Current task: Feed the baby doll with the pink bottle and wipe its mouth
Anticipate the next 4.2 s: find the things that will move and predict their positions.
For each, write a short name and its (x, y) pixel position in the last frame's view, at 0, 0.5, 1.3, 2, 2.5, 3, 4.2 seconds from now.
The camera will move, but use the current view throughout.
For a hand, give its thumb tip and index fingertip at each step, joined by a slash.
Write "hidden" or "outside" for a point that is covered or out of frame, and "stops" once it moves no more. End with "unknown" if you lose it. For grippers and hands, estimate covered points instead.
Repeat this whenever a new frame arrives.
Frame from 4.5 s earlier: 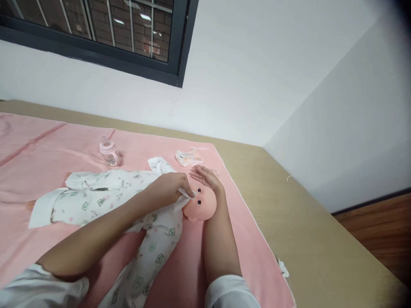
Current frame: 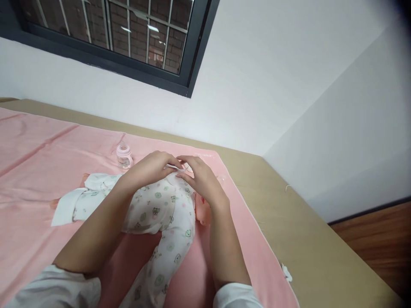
white tissue: (175, 169) (175, 161) (196, 159) (196, 161) (196, 161) (196, 161) hidden
pink baby bottle: (124, 157) (123, 155) (122, 154) (125, 156) (126, 157) (148, 151) (191, 176)
clear bottle cap: (220, 180) hidden hidden (219, 169) (222, 177) (228, 165) (199, 161)
left hand: (177, 169)/(183, 171) (146, 143)/(150, 142) (120, 149)/(114, 138) (128, 160)/(128, 153) (130, 162)/(124, 148) (153, 156)/(148, 140) (194, 184)/(194, 150)
right hand: (177, 173)/(175, 161) (181, 161)/(182, 148) (201, 158)/(203, 153) (217, 167)/(219, 163) (216, 180)/(225, 172) (221, 166)/(229, 158) (198, 187)/(210, 147)

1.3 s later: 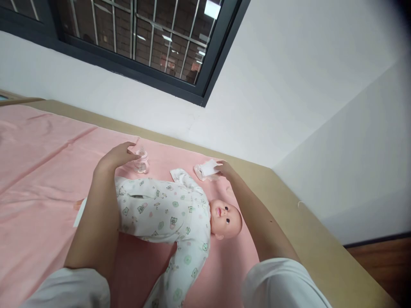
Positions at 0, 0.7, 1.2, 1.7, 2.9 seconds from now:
pink baby bottle: (139, 159) (142, 161) (142, 162) (167, 159) (212, 189)
clear bottle cap: hidden (231, 181) (233, 189) (243, 177) (224, 176)
left hand: (140, 155)/(134, 144) (146, 166)/(145, 159) (146, 167)/(141, 154) (173, 165)/(168, 148) (218, 199)/(217, 164)
right hand: (214, 168)/(216, 162) (229, 178)/(231, 174) (227, 191)/(236, 183) (236, 179)/(243, 170) (224, 204)/(235, 163)

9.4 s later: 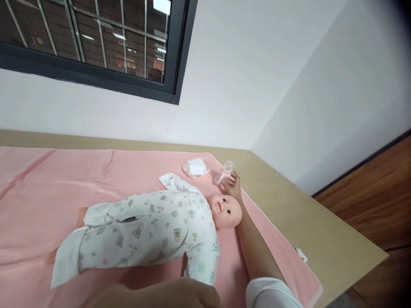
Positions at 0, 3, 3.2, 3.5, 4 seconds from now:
pink baby bottle: (223, 176) (226, 174) (228, 174) (232, 169) (224, 196)
clear bottle cap: (229, 168) (228, 165) (231, 164) (240, 155) (217, 174)
right hand: (222, 180)/(233, 170) (222, 172)/(232, 161) (224, 170)/(233, 160) (229, 163)/(235, 151) (208, 193)/(212, 166)

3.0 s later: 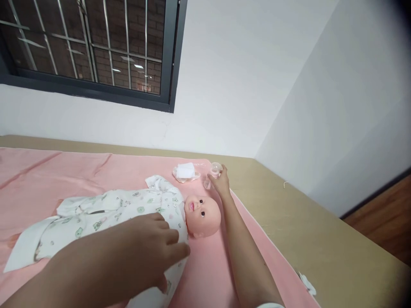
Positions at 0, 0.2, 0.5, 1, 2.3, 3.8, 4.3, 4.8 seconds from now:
pink baby bottle: (213, 177) (213, 176) (203, 163) (168, 178) (120, 169) (118, 174) stops
clear bottle cap: (216, 169) (219, 166) (215, 151) (175, 162) (214, 184) (215, 185) (215, 185) hidden
right hand: (209, 175)/(221, 164) (211, 172)/(222, 162) (202, 159)/(213, 148) (160, 178)/(174, 155) (210, 185)/(218, 182) (210, 183)/(223, 180) (209, 184)/(222, 180) (215, 178)/(224, 178)

